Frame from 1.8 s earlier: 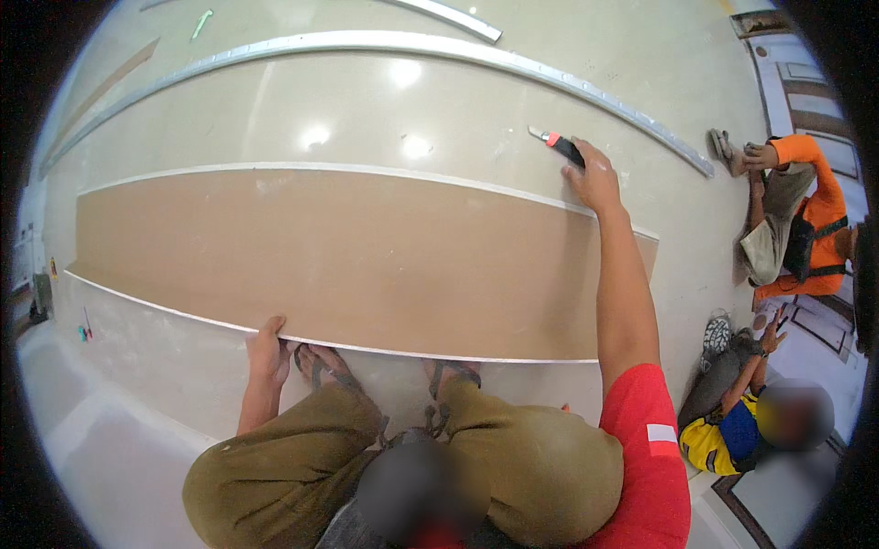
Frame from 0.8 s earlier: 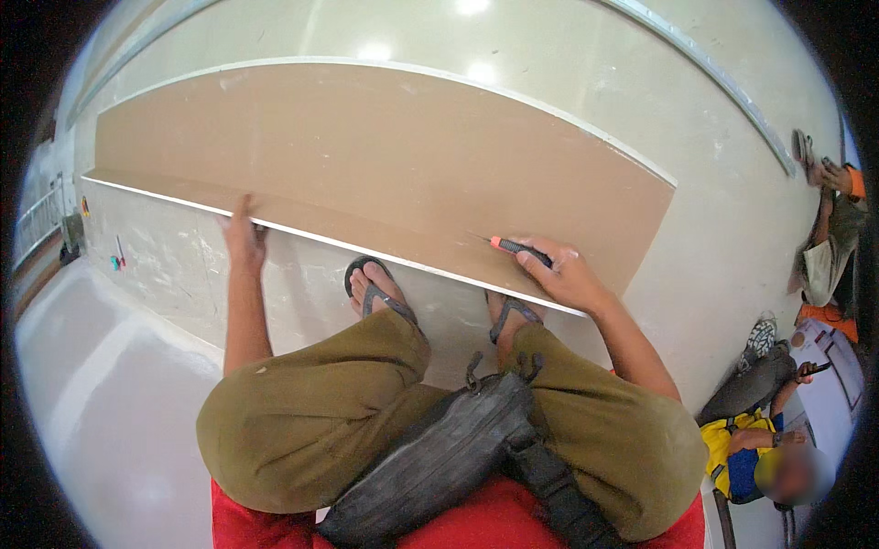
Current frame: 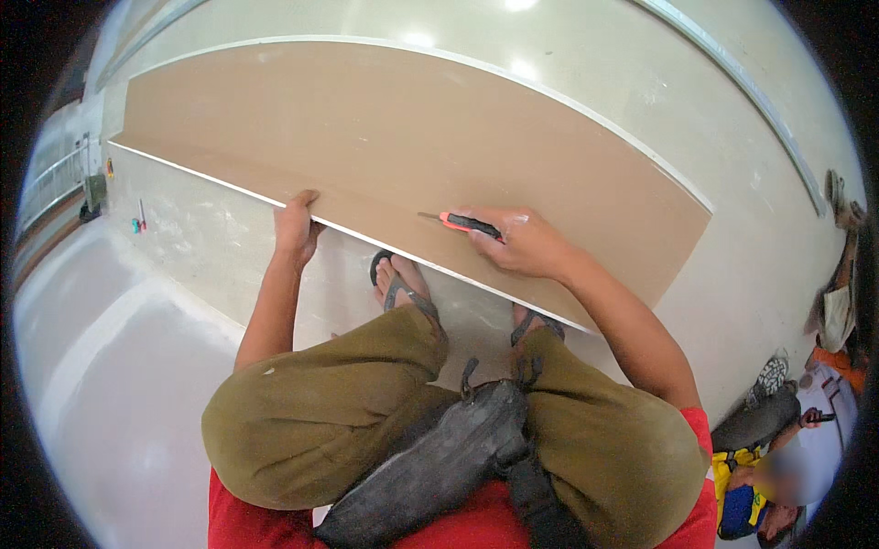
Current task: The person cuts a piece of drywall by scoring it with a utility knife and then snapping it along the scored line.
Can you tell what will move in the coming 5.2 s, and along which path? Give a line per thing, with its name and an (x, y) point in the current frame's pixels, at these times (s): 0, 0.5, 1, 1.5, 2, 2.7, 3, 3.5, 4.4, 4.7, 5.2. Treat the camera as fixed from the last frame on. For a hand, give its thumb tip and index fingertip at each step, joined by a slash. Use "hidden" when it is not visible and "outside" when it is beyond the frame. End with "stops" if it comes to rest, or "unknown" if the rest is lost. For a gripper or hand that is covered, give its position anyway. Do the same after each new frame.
brown drywall panel: (385, 145) (376, 140) (378, 141) (376, 141) (376, 145) (389, 150) (390, 150) (392, 151) (405, 153) stops
red and black utility knife: (467, 224) (420, 207) (416, 206) (426, 211) (450, 219) (490, 234) (503, 239) (536, 255) (585, 279) (606, 292) (646, 312)
right hand: (477, 235)/(457, 210) (431, 213)/(411, 196) (428, 217)/(409, 201) (441, 220)/(418, 205) (467, 228)/(445, 212) (500, 243)/(475, 226) (515, 248)/(492, 233) (551, 266)/(524, 247) (603, 294)/(578, 274) (622, 306)/(601, 287) (656, 326)/(638, 309)

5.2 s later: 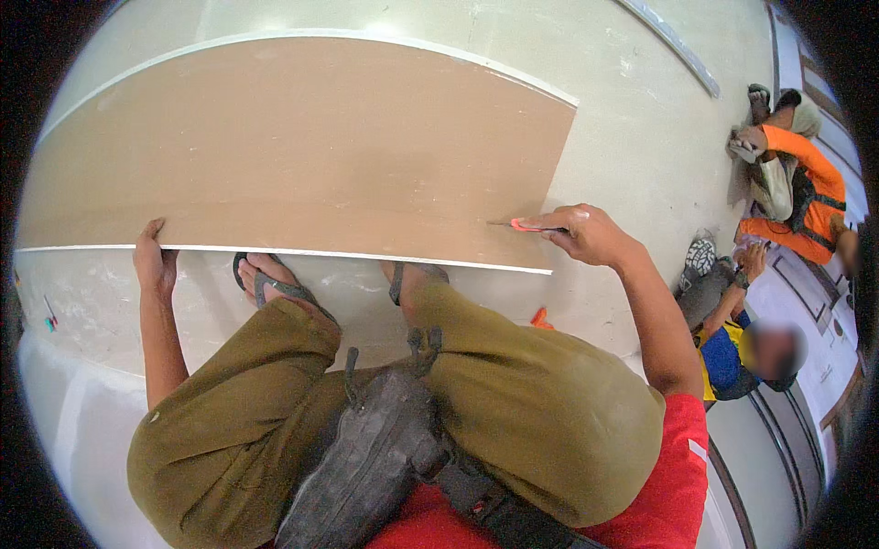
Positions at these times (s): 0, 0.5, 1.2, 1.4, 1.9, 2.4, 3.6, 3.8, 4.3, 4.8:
brown drywall panel: (247, 148) (249, 146) (249, 147) (253, 147) (254, 147) (255, 144) (237, 143) (239, 142) (237, 143) (209, 139)
red and black utility knife: (533, 226) (566, 227) (503, 219) (519, 222) (543, 224) (556, 227) (398, 168) (404, 169) (409, 176) (360, 221)
left hand: (158, 220)/(163, 215) (158, 220)/(163, 215) (156, 220)/(162, 214) (157, 218)/(162, 213) (156, 219)/(162, 215) (157, 217)/(164, 212) (170, 219)/(176, 214) (172, 217)/(178, 212) (171, 216)/(179, 211) (183, 208)/(184, 202)
right hand: (549, 238)/(524, 226) (578, 243)/(569, 221) (497, 222)/(513, 227) (509, 226)/(530, 227) (531, 229)/(555, 233) (548, 232)/(570, 240) (411, 171)/(403, 174) (417, 168)/(407, 178) (420, 182)/(409, 181) (382, 252)/(364, 212)

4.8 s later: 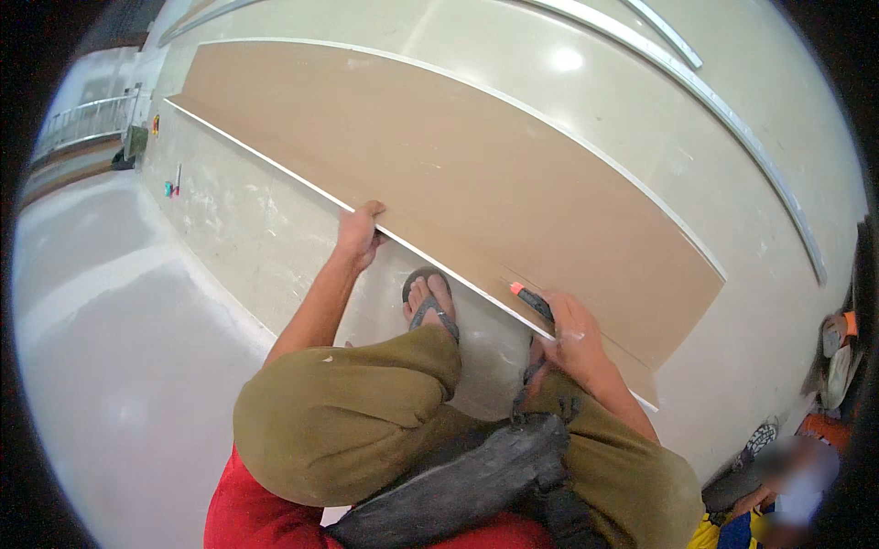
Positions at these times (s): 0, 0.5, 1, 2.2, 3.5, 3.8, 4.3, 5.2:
brown drywall panel: (439, 165) (439, 174) (437, 169) (476, 166) (458, 149) (470, 141) (461, 139) (467, 151)
red and black utility knife: (533, 301) (624, 357) (604, 271) (370, 166) (391, 173) (405, 175) (431, 187) (480, 211)
left hand: (382, 203)/(382, 198) (327, 180)/(343, 183) (343, 192)/(352, 193) (379, 188)/(382, 186) (360, 185)/(364, 188) (358, 182)/(365, 187) (355, 180)/(358, 183) (349, 177)/(351, 179)
right hand: (537, 332)/(541, 295) (634, 381)/(634, 356) (613, 292)/(613, 271) (371, 170)/(365, 160) (392, 175)/(383, 170) (408, 177)/(395, 172) (434, 191)/(419, 183) (489, 215)/(469, 205)

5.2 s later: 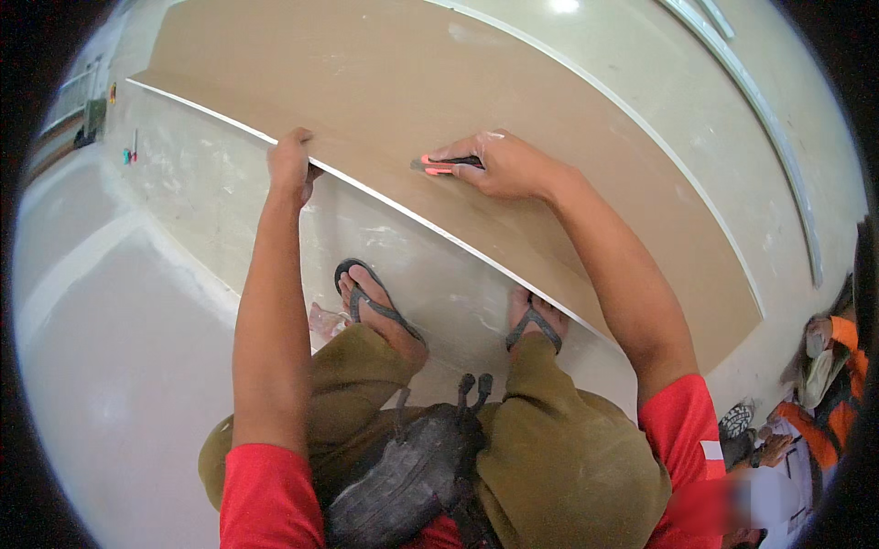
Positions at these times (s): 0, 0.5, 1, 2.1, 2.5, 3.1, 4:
red and black utility knife: (448, 165) (478, 184) (508, 205) (567, 246) (571, 247) (590, 263) (598, 270)
right hand: (457, 169)/(436, 158) (487, 191)/(465, 177) (518, 213)/(500, 195) (575, 253)/(554, 234) (581, 257)/(560, 238) (596, 274)/(576, 255) (605, 283)/(589, 262)

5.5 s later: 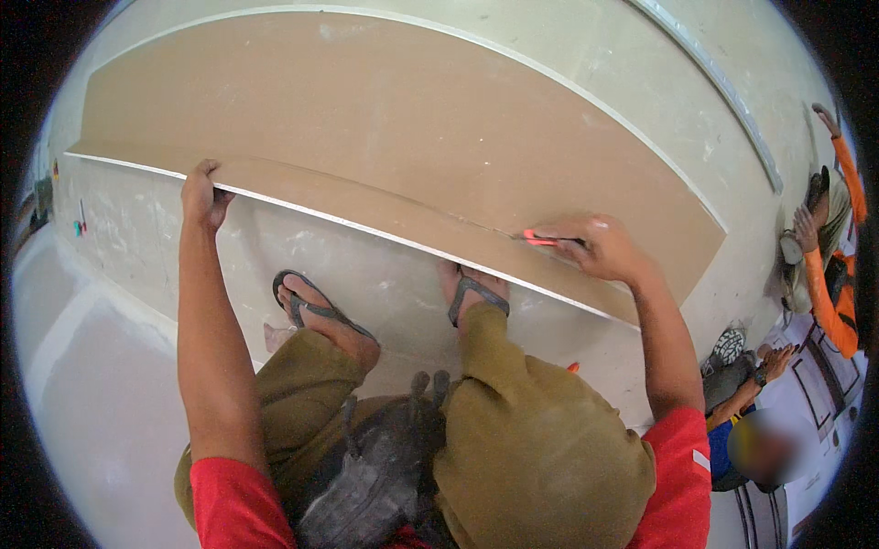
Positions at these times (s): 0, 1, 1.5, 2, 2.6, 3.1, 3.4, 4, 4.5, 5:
brown drywall panel: (334, 117) (282, 108) (237, 97) (201, 96) (167, 98) (171, 80) (164, 82) (161, 85) (180, 79) (194, 77)
red and black utility knife: (549, 240) (451, 230) (386, 89) (205, 79) (208, 74) (131, 114) (125, 119) (123, 123) (131, 120) (133, 121)
left hand: (214, 160)/(220, 157) (170, 137)/(179, 137) (171, 132)/(182, 136) (152, 131)/(168, 143) (120, 137)/(125, 139) (121, 140)/(120, 146) stops
right hand: (561, 248)/(542, 231) (439, 252)/(447, 223) (361, 122)/(397, 107) (196, 100)/(216, 82) (199, 91)/(214, 73) (128, 116)/(136, 106) (124, 121)/(126, 114) (121, 124)/(123, 118) (131, 118)/(130, 117) (134, 121)/(131, 120)

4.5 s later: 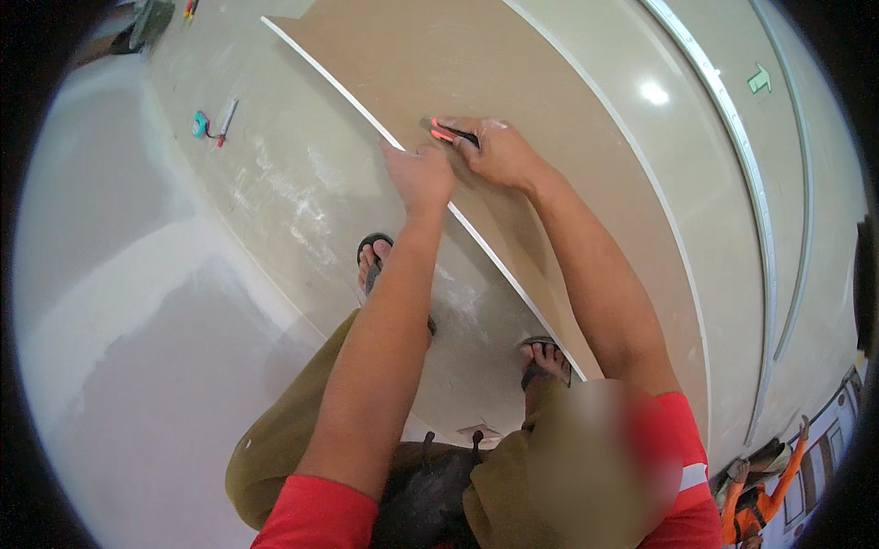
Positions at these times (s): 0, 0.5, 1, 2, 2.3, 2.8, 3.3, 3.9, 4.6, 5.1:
brown drywall panel: (618, 261) (621, 265) (628, 270) (617, 279) (618, 274) (610, 286) (610, 284) (578, 250) (545, 243) (554, 181)
red and black utility knife: (452, 135) (468, 154) (497, 189) (549, 255) (564, 276) (586, 316) (607, 347) (624, 294) (588, 280) (617, 282)
left hand: (422, 146)/(395, 131) (415, 143)/(386, 129) (414, 144)/(385, 127) (410, 136)/(384, 116) (410, 135)/(383, 116) (409, 134)/(384, 117) (407, 131)/(385, 113) (410, 140)/(404, 135) (304, 50)/(313, 57) (297, 25)/(304, 29)
right hand: (459, 137)/(444, 119) (476, 161)/(458, 140) (508, 201)/(488, 176) (555, 266)/(540, 240) (571, 288)/(559, 263) (589, 328)/(581, 307) (610, 355)/(603, 335) (614, 305)/(621, 295) (566, 293)/(596, 286) (594, 292)/(613, 293)

